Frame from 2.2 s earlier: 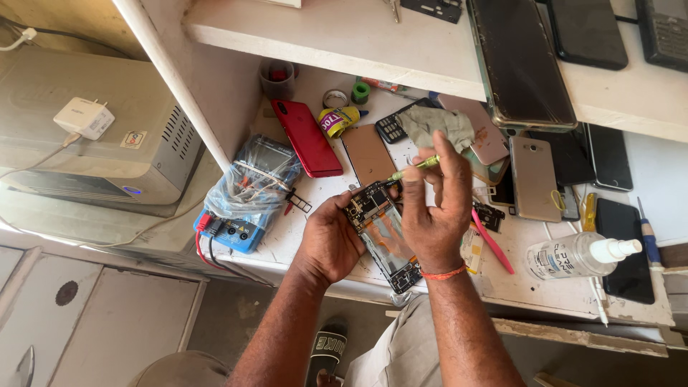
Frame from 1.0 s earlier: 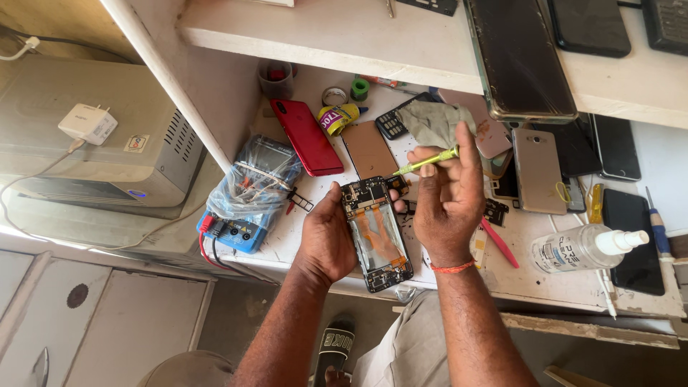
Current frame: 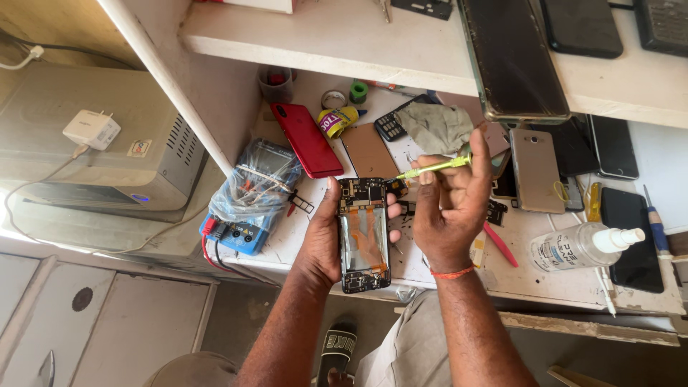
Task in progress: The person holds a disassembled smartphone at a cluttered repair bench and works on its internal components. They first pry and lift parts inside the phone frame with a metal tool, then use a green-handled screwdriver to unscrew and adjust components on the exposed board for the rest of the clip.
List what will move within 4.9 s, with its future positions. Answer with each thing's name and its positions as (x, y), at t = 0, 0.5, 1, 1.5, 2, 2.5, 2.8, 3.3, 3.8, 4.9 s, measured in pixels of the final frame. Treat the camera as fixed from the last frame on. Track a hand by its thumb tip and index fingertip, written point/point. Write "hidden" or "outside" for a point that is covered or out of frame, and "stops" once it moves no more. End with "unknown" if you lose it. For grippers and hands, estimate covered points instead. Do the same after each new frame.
green-handled screwdriver: (432, 168) (430, 169) (429, 169) (430, 168) (423, 170) (409, 172) (412, 174) (419, 169) (419, 173) (423, 180)
right hand: (426, 175)/(478, 135) (416, 172)/(473, 134) (414, 173)/(471, 134) (417, 176)/(475, 139) (408, 178)/(461, 139) (395, 178)/(433, 143) (398, 179)/(426, 148) (405, 181)/(449, 139) (409, 177)/(444, 141) (409, 177)/(436, 167)

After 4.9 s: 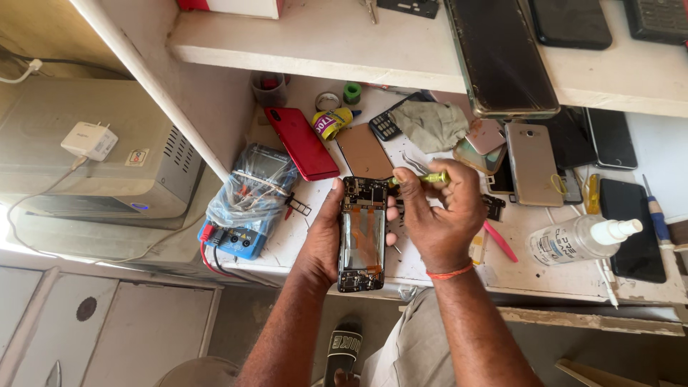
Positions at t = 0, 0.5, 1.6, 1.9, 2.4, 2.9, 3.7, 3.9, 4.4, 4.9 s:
disassembled smartphone frame: (362, 234) (360, 232) (365, 233) (386, 221) (386, 222) (387, 227) stops
green-handled screwdriver: (419, 178) (412, 179) (425, 204) (409, 203) (422, 203) (415, 202) (410, 203) (410, 203) (406, 198) (407, 196)
left hand: (335, 179)/(383, 184) (326, 180)/(378, 188) (329, 189)/(371, 187) (357, 201)/(368, 178) (361, 216)/(369, 180) (365, 201)/(366, 192) (356, 191)/(365, 199) (362, 197)/(365, 196) (363, 191)/(366, 199) (367, 198)/(368, 198)
right hand: (405, 175)/(432, 165) (415, 174)/(426, 153) (401, 210)/(396, 189) (384, 226)/(390, 213) (402, 217)/(406, 215) (401, 220)/(397, 215) (399, 220)/(395, 218) (398, 220)/(394, 217) (394, 208)/(398, 220) (401, 207)/(400, 215)

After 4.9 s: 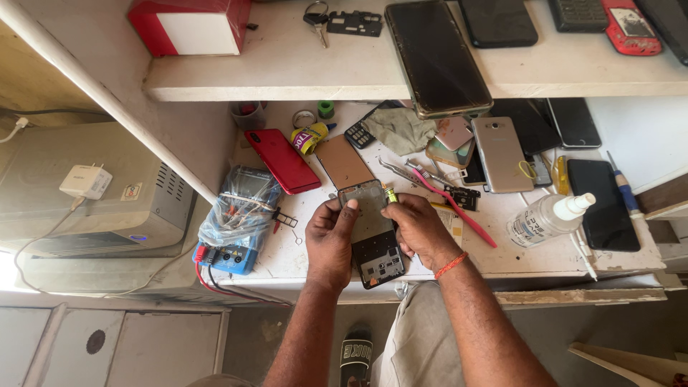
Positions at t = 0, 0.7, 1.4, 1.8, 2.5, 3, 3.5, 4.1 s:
disassembled smartphone frame: (372, 233) (353, 222) (382, 203) (347, 215) (341, 220) (342, 220) (347, 220) (348, 222)
green-handled screwdriver: (391, 198) (382, 203) (419, 191) (350, 226) (407, 188) (398, 190) (403, 186) (396, 189)
left hand: (352, 204)/(354, 204) (322, 205)/(331, 203) (322, 198)/(349, 199) (307, 197)/(353, 191) (302, 197)/(343, 185) (303, 193)/(348, 184) (312, 192)/(361, 192) (315, 192)/(360, 192)
right hand: (386, 209)/(387, 217) (358, 218)/(366, 214) (387, 202)/(395, 203) (336, 242)/(347, 221) (398, 188)/(412, 173) (385, 194)/(401, 182) (386, 189)/(415, 166) (383, 191)/(410, 165)

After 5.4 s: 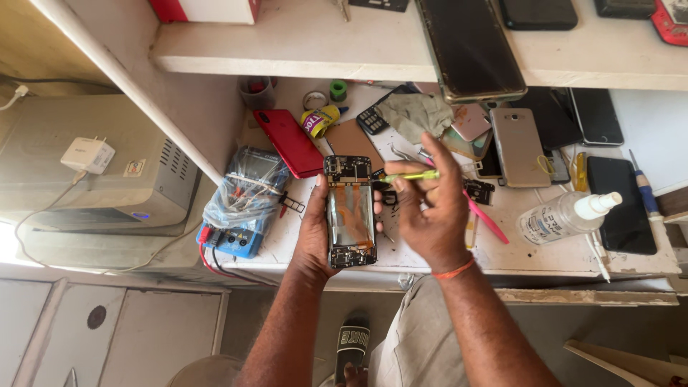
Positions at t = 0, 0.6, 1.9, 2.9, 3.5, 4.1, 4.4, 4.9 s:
right hand: (398, 180)/(428, 138) (403, 178)/(430, 139) (400, 178)/(425, 138) (408, 173)/(448, 127) (404, 174)/(436, 134) (406, 175)/(439, 133) (405, 176)/(440, 133) (412, 174)/(447, 131)

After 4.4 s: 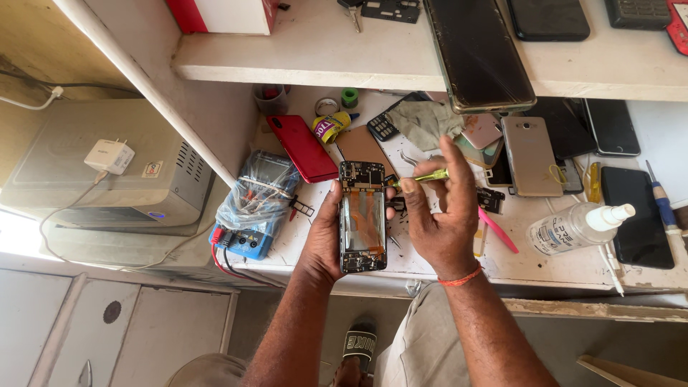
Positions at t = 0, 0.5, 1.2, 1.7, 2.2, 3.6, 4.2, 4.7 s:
disassembled smartphone frame: (362, 216) (361, 215) (360, 219) (359, 224) (360, 226) stops
left hand: (333, 181)/(379, 180) (332, 179)/(378, 177) (331, 180)/(377, 180) (329, 185)/(377, 185) (334, 186)/(382, 187) (346, 190)/(386, 189) stops
right hand: (413, 182)/(450, 140) (421, 180)/(456, 139) (434, 179)/(469, 146) (426, 181)/(454, 147) (425, 183)/(453, 149) (411, 184)/(430, 154) (424, 183)/(458, 143) (417, 184)/(455, 141)

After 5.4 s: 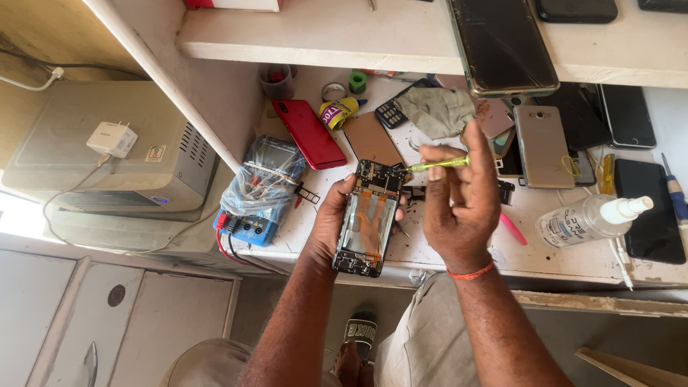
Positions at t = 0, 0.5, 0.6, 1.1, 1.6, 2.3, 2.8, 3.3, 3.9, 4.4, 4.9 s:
green-handled screwdriver: (435, 164) (435, 165) (435, 165) (430, 165) (440, 169) (436, 170) (433, 169) (431, 172) (433, 171) (421, 177) (416, 176)
left hand: (352, 175)/(392, 176) (349, 176)/(394, 177) (348, 175)/(394, 178) (349, 174)/(395, 178) (351, 175)/(395, 178) (350, 174)/(392, 177) (350, 173)/(392, 177) (349, 174)/(392, 177) (350, 176)/(392, 180) (348, 179)/(390, 182) (346, 182)/(377, 184)
right hand: (432, 170)/(473, 126) (431, 170)/(471, 126) (431, 171)/(471, 127) (428, 167)/(460, 126) (431, 162)/(461, 131) (427, 166)/(450, 144) (423, 170)/(444, 148) (423, 166)/(441, 145) (419, 168)/(444, 135) (411, 180)/(435, 138) (410, 179)/(425, 144)

